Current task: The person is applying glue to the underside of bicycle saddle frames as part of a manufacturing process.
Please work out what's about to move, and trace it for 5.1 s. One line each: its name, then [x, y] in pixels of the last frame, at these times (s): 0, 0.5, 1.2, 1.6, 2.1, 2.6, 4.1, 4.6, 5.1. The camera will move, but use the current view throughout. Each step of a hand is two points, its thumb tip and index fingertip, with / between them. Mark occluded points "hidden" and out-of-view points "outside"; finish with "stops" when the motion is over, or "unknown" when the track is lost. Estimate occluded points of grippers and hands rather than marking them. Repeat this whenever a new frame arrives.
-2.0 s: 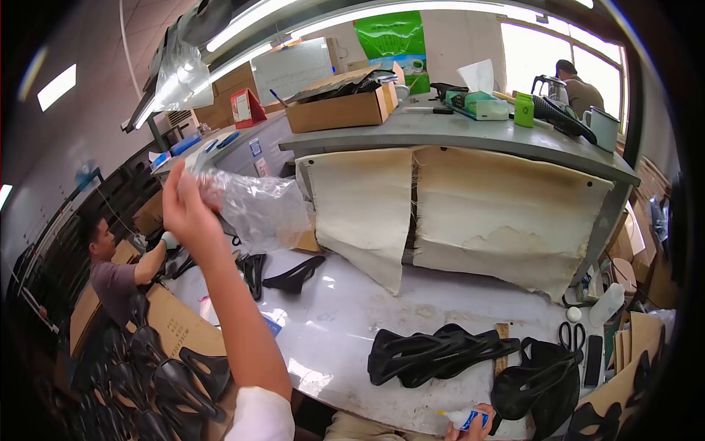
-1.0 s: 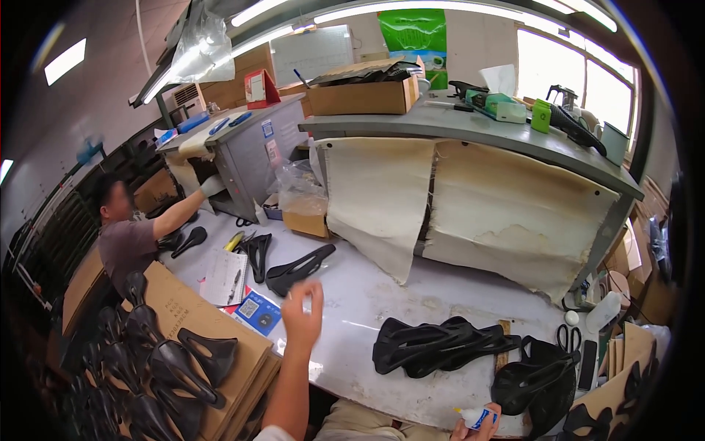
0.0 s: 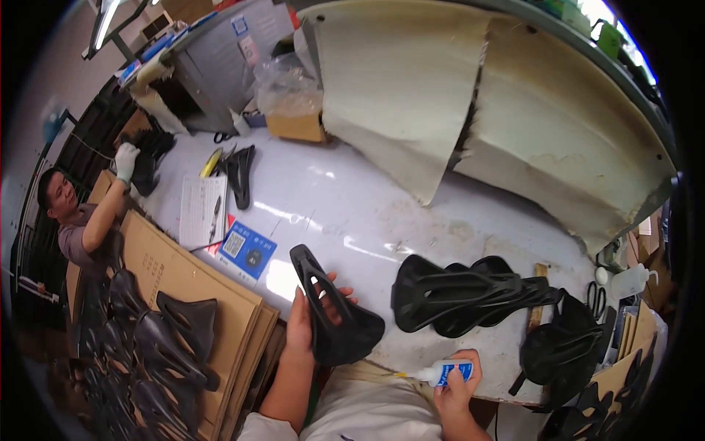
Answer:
glue bottle with blue label: [446, 373] [399, 372] [396, 372] [394, 373] [395, 373] [394, 373] [419, 364] stops
black bicycle saddle: [334, 312] [328, 312] [328, 309] [328, 309] [328, 310] [329, 310] [318, 320] stops
left hand: [300, 289]/[331, 276] [330, 319]/[324, 281] [333, 321]/[329, 281] unknown
right hand: [456, 369]/[457, 360] [392, 374]/[409, 360] [385, 376]/[405, 359] [384, 377]/[403, 360] [386, 378]/[402, 362] [385, 377]/[403, 361] [412, 365]/[430, 352] [406, 368]/[428, 355] [406, 369]/[428, 355]

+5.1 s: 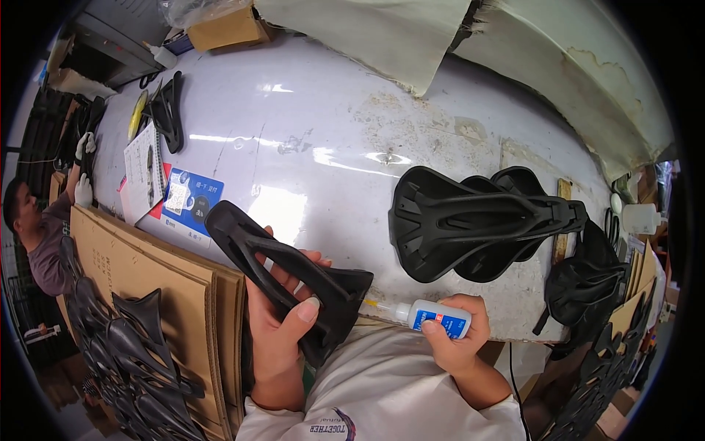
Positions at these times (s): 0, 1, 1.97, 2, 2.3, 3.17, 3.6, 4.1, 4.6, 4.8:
glue bottle with blue label: [435, 319] [435, 318] [508, 332] [511, 332] [512, 328] [504, 314] [509, 302] [493, 297] stops
black bicycle saddle: [293, 281] hidden [404, 221] [407, 216] [420, 212] [411, 209] stops
black bicycle saddle: [167, 109] [167, 109] [167, 109] [167, 109] [167, 109] [162, 96] [174, 103] [165, 83] [214, 54] [175, 68]
right hand: [421, 323]/[447, 304] [422, 321]/[448, 302] [526, 338]/[521, 315] [528, 337]/[523, 315] [527, 333]/[525, 316] [515, 309]/[512, 295] [519, 302]/[514, 293] [500, 293]/[499, 284] [501, 295]/[499, 285] [506, 298]/[504, 286]

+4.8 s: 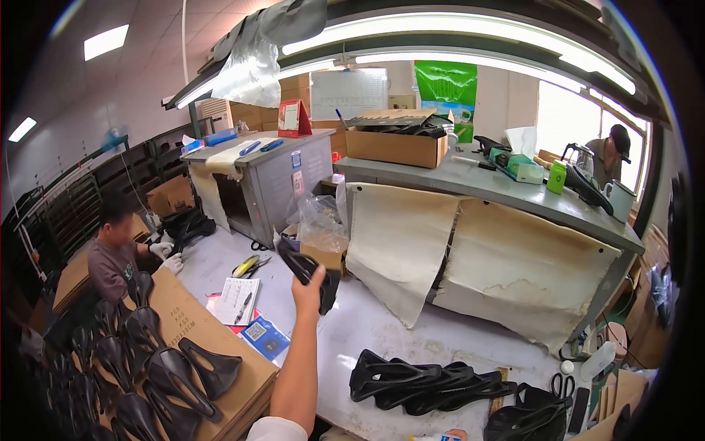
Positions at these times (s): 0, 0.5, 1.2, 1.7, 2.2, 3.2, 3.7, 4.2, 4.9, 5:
glue bottle with blue label: [443, 438] outside outside outside [363, 440] [360, 440] outside outside outside outside
black bicycle saddle: [308, 272] [284, 293] [328, 393] [314, 392] [314, 390] [313, 389] [306, 394] [305, 395] [314, 393] [322, 394]
left hand: [323, 269]/[315, 266] [299, 287]/[282, 265] [328, 399]/[340, 384] [310, 384]/[321, 376] [310, 384]/[319, 376] [311, 386]/[319, 376] [301, 398]/[318, 378] [297, 402]/[320, 379] [311, 404]/[329, 383] [321, 402]/[333, 386]
right hand: [448, 437]/[449, 432] [455, 436]/[455, 429] [416, 440]/[418, 436] outside/[377, 435] [356, 440]/[370, 431] outside/[366, 432] outside/[361, 435] outside/[364, 436] outside/[372, 439] outside/[377, 438]

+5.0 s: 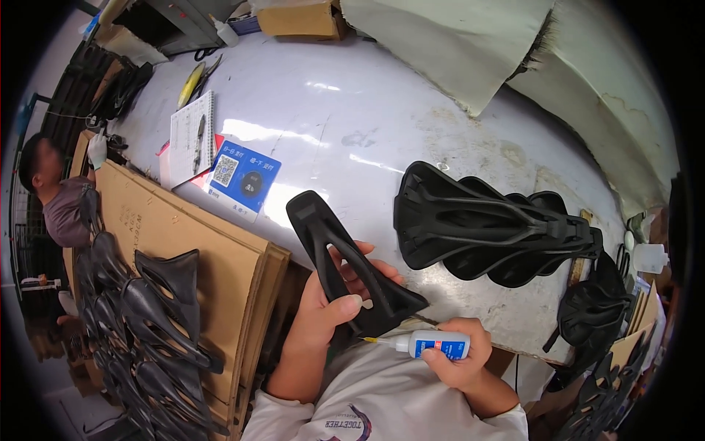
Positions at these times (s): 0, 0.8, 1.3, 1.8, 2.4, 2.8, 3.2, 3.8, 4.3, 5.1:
glue bottle with blue label: [435, 345] [468, 321] [467, 326] [464, 335] [463, 333] [465, 329] [496, 335] hidden [663, 197] [252, 120]
black bicycle saddle: [350, 270] [345, 278] [346, 278] [346, 280] [343, 280] [345, 277] [332, 284] [335, 239] [352, 262] [291, 342]
left hand: [355, 308]/[367, 247] [351, 292]/[334, 237] [363, 300]/[336, 239] [364, 303]/[337, 241] [363, 302]/[336, 240] [367, 300]/[338, 237] [324, 282]/[312, 239] [307, 243]/[333, 224] [335, 256]/[353, 224] [309, 391]/[311, 319]
right hand: [421, 353]/[445, 328] [456, 323]/[475, 307] [450, 329]/[475, 314] [445, 342]/[471, 323] [445, 339]/[471, 322] [448, 335]/[473, 319] [485, 334]/[496, 315] unknown

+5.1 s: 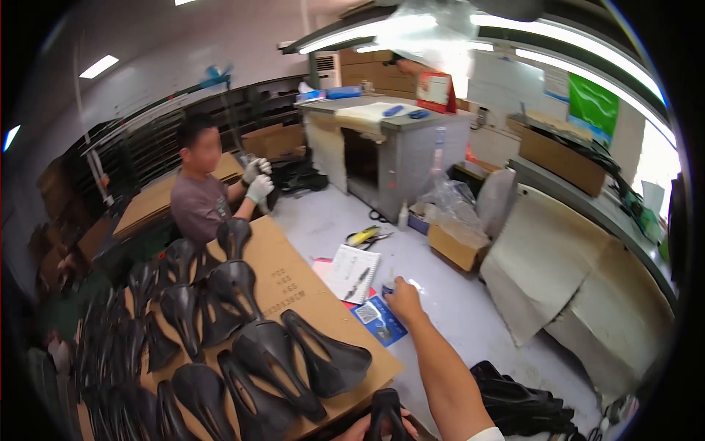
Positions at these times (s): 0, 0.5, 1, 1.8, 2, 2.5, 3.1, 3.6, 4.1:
glue bottle with blue label: [390, 290] [399, 258] [409, 221] stops
black bicycle saddle: [388, 419] [391, 405] [416, 405] [429, 391] [429, 384] [417, 402] [418, 400] [427, 411] [419, 406]
left hand: outside/[402, 413] [387, 419]/[390, 383] [410, 414]/[409, 374] [392, 366]/[421, 353] [392, 372]/[419, 360] [389, 381]/[418, 369] [393, 378]/[419, 369] [412, 389]/[440, 389] [402, 386]/[431, 383]
right hand: [385, 298]/[395, 281] [500, 298]/[470, 281] unknown

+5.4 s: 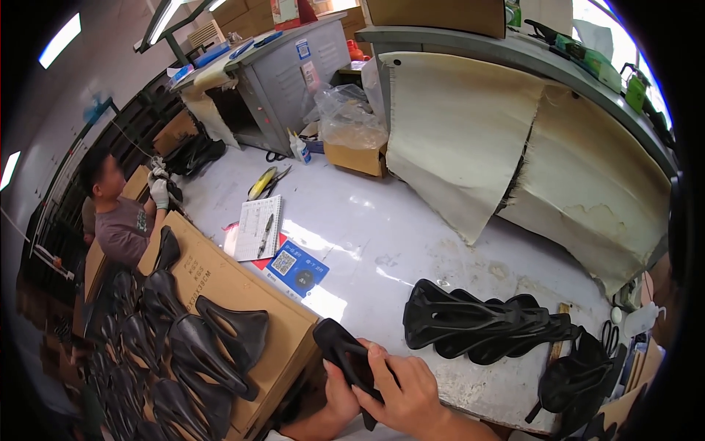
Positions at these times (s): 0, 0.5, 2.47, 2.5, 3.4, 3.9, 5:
black bicycle saddle: [352, 364] [347, 373] [415, 307] stops
black bicycle saddle shell: [569, 380] [569, 380] [569, 380] [569, 380] [569, 380] [571, 383] [330, 379]
left hand: [319, 362]/[374, 346] [325, 369]/[376, 357] [444, 338]/[451, 299] [445, 343]/[449, 303] [458, 398]/[453, 396] [459, 399]/[457, 396] [353, 391]/[291, 327]
right hand: [362, 385]/[378, 350] [388, 401]/[409, 360] [472, 397]/[483, 386] [473, 398]/[484, 387] [556, 405]/[573, 405] [564, 398]/[592, 396] [420, 414]/[461, 383]

